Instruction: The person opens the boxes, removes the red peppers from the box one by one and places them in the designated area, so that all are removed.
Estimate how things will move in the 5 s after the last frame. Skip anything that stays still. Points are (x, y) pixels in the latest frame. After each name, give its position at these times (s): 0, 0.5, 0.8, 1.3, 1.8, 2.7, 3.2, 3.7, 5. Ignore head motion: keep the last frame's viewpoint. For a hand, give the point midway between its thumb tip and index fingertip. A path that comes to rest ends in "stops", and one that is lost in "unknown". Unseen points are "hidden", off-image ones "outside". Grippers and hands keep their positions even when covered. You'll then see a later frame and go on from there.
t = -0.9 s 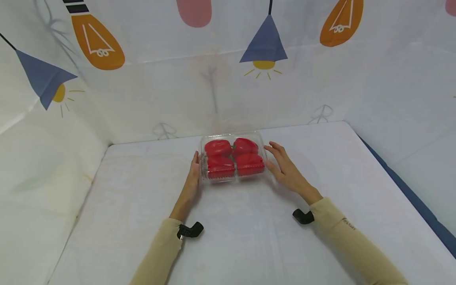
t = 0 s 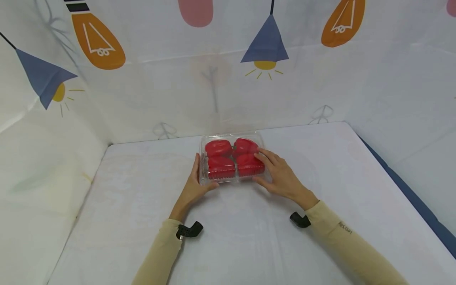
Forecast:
clear plastic clamshell box: (234, 158) (234, 159) (233, 159) (233, 158) (233, 158) (233, 158) (233, 158) (233, 157) (231, 144)
right hand: (256, 169) (256, 168) (256, 168) (257, 168) (259, 169) (259, 169) (261, 167) (261, 166) (267, 114)

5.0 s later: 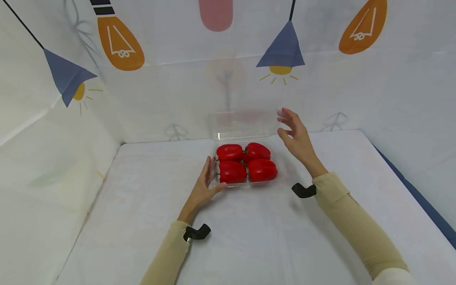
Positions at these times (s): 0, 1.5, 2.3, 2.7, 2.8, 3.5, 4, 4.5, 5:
right hand: (282, 119) (268, 163) (261, 178) (259, 176) (260, 176) (261, 178) (260, 176) (262, 173) (265, 170)

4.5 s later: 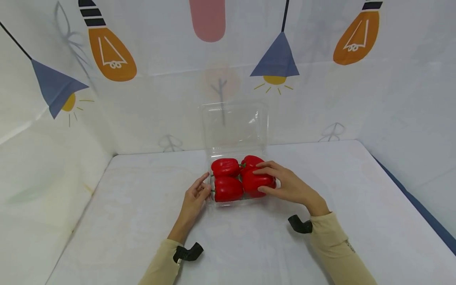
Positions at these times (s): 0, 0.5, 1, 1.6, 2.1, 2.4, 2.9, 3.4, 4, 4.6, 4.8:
red bell pepper: (258, 182) (259, 181) (261, 179) (268, 167) (276, 159) (277, 160) (281, 160) (283, 161) stops
right hand: (258, 185) (261, 182) (264, 178) (272, 167) (280, 160) (281, 161) (286, 163) (289, 161) (295, 155) stops

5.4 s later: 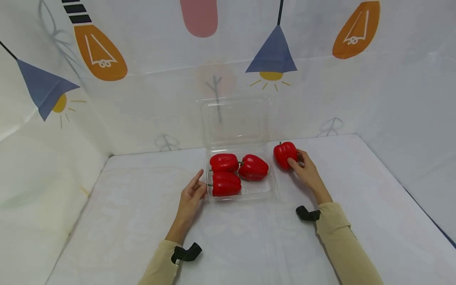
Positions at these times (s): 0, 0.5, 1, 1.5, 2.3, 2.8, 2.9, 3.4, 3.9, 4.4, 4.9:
right hand: (295, 154) (296, 154) (302, 151) (298, 148) (281, 154) (264, 163) (261, 165) (255, 169) (254, 169) (255, 167) (258, 164)

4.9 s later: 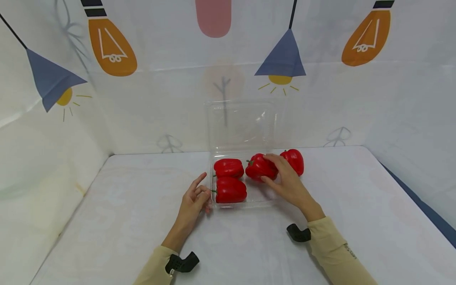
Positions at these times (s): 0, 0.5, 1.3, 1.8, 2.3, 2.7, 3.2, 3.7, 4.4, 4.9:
red bell pepper: (261, 169) (267, 161) (278, 156) (287, 152) (296, 151) (302, 150) (310, 151) (315, 153) (315, 161) (314, 163)
right hand: (264, 171) (274, 163) (288, 155) (296, 151) (306, 147) (314, 146) (324, 146) (331, 150) (331, 157) (329, 159)

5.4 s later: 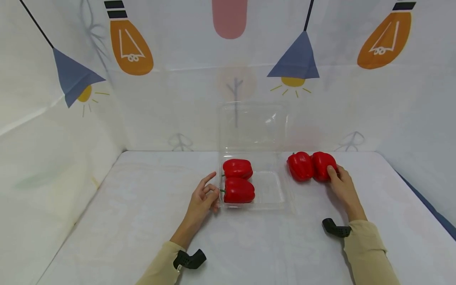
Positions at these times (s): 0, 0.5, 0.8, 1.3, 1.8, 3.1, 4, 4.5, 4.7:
right hand: (336, 166) (338, 164) (340, 164) (342, 164) (347, 162) (331, 150) (296, 161) (270, 174) (264, 177)

